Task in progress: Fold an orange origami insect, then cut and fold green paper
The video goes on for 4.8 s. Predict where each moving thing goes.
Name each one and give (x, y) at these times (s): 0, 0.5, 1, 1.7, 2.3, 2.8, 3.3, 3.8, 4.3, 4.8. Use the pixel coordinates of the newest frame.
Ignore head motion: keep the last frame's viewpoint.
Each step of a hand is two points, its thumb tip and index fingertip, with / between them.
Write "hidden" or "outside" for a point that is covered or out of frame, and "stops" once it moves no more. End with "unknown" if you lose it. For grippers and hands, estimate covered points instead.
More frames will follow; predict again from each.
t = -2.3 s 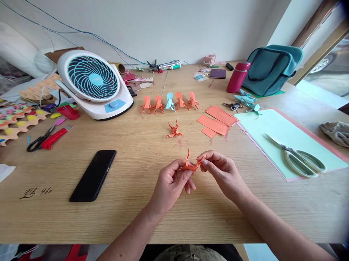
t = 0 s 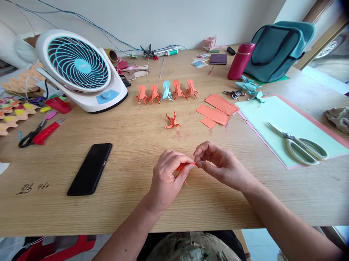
left hand: (194, 165)/(194, 166) (193, 166)/(195, 167) (192, 165)/(194, 165) (190, 164)/(193, 163) (189, 164)/(193, 165) (189, 164)/(194, 166) (190, 161)/(190, 164) (192, 164)/(191, 169) (194, 168)/(192, 169) (190, 165)/(189, 172)
right hand: (197, 162)/(195, 159) (198, 163)/(196, 155) (197, 161)/(195, 153) (197, 161)/(196, 150) (195, 161)/(196, 150) (196, 162)/(196, 151) (198, 160)/(196, 155) (198, 161)/(195, 167) (199, 165)/(194, 170) (199, 162)/(194, 167)

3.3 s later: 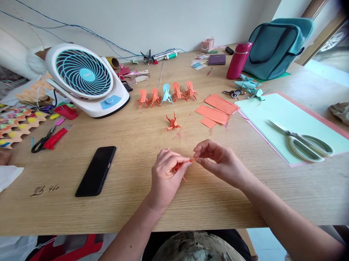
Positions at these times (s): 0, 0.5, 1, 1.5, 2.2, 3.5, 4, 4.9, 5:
orange origami insect half with two legs: (177, 167) (178, 167) (178, 168) (179, 169) (180, 170) (190, 158) (190, 157) (182, 152) (178, 151)
left hand: (190, 161)/(190, 164) (192, 164)/(190, 169) (194, 168)/(191, 169) (190, 164)/(189, 171) (188, 164)/(186, 171) (165, 147)/(183, 148) (188, 159)/(185, 165) (183, 154)/(179, 158) (179, 153)/(175, 157)
right hand: (197, 160)/(196, 155) (197, 161)/(194, 166) (198, 165)/(193, 170) (198, 162)/(193, 167) (193, 165)/(193, 168) (189, 162)/(192, 169) (185, 165)/(185, 173) (190, 155)/(192, 154) (186, 161)/(191, 159)

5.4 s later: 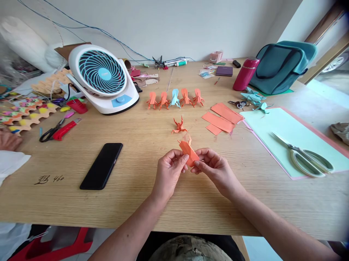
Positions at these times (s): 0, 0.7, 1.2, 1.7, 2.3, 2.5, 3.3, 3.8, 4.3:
orange origami insect half with two legs: (189, 153) (190, 153) (194, 152) (183, 145) (190, 148) (189, 147) (207, 134) (212, 139) (215, 135)
left hand: (190, 155)/(186, 160) (192, 156)/(191, 161) (193, 157)/(192, 161) (184, 149)/(184, 153) (192, 153)/(190, 157) (191, 154)/(189, 158) (180, 131)/(177, 127) (181, 129)/(175, 129) (179, 124)/(178, 125)
right hand: (195, 161)/(195, 156) (198, 157)/(197, 162) (198, 157)/(199, 160) (195, 157)/(195, 158) (196, 163)/(200, 172) (194, 163)/(199, 168) (206, 140)/(207, 138) (213, 145)/(212, 139) (215, 140)/(212, 139)

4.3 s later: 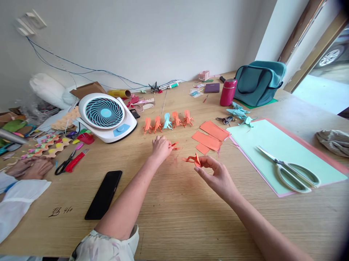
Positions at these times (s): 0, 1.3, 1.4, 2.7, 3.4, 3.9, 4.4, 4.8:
orange origami insect half with four legs: (173, 146) (167, 137) (168, 134) (184, 149) (188, 152) (183, 149) stops
left hand: (172, 147)/(170, 147) (171, 140)/(168, 141) (173, 136)/(173, 138) (184, 154)/(188, 150) (192, 158)/(194, 148) (187, 155)/(189, 147) stops
right hand: (196, 167)/(195, 165) (197, 164)/(196, 163) (198, 165)/(197, 163) (196, 172)/(194, 170) (197, 173)/(193, 164) (203, 163)/(202, 160) stops

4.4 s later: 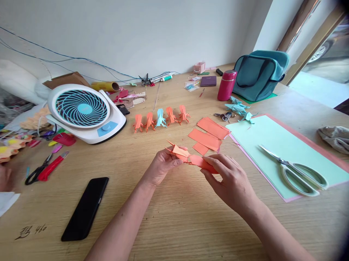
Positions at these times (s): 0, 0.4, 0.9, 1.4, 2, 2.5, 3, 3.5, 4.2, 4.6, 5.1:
orange origami insect half with two legs: (201, 163) (200, 163) (200, 164) (199, 163) (201, 165) (200, 168) (201, 170) stops
orange origami insect half with four legs: (181, 153) (181, 154) (180, 153) (181, 153) (183, 155) (186, 155) (188, 158) (187, 158) (185, 158) stops
left hand: (184, 161)/(186, 151) (185, 162)/(186, 152) (184, 161)/(185, 151) (185, 162)/(187, 152) (187, 165)/(188, 153) (190, 165)/(192, 153) (191, 168)/(192, 157) (190, 168)/(191, 157) (189, 167)/(191, 157) (195, 170)/(194, 160) (177, 165)/(170, 135)
right hand: (205, 168)/(203, 163) (204, 168)/(201, 162) (204, 169)/(201, 163) (204, 168)/(200, 163) (203, 170)/(199, 165) (201, 172)/(197, 167) (201, 173)/(197, 169) (201, 174)/(197, 170) (201, 174)/(198, 167) stops

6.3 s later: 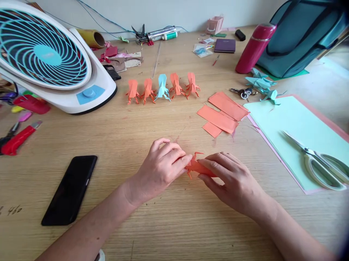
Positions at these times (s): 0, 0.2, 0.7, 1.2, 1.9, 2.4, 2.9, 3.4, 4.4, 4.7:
orange origami insect half with two legs: (202, 168) (199, 167) (218, 154) (217, 148) (210, 152) (212, 155) (210, 158) (207, 161) (207, 167) (205, 165)
orange origami insect half with four legs: (188, 167) (193, 155) (183, 160) (185, 171) (186, 176) (185, 174) (187, 172) (185, 171) (181, 176) (181, 175)
left hand: (187, 163)/(194, 161) (185, 162)/(194, 158) (193, 168)/(192, 154) (192, 180)/(196, 164) (191, 185)/(197, 168) (188, 182)/(199, 163) (188, 178)/(193, 168) (188, 177)/(192, 168) (187, 191)/(197, 177) (188, 188)/(194, 174)
right hand: (204, 173)/(197, 167) (206, 175)/(199, 167) (220, 164)/(217, 153) (220, 158)/(218, 147) (216, 158)/(214, 153) (217, 162)/(214, 156) (216, 164)/(211, 158) (213, 169)/(207, 162) (214, 171)/(205, 169) (212, 170)/(205, 167)

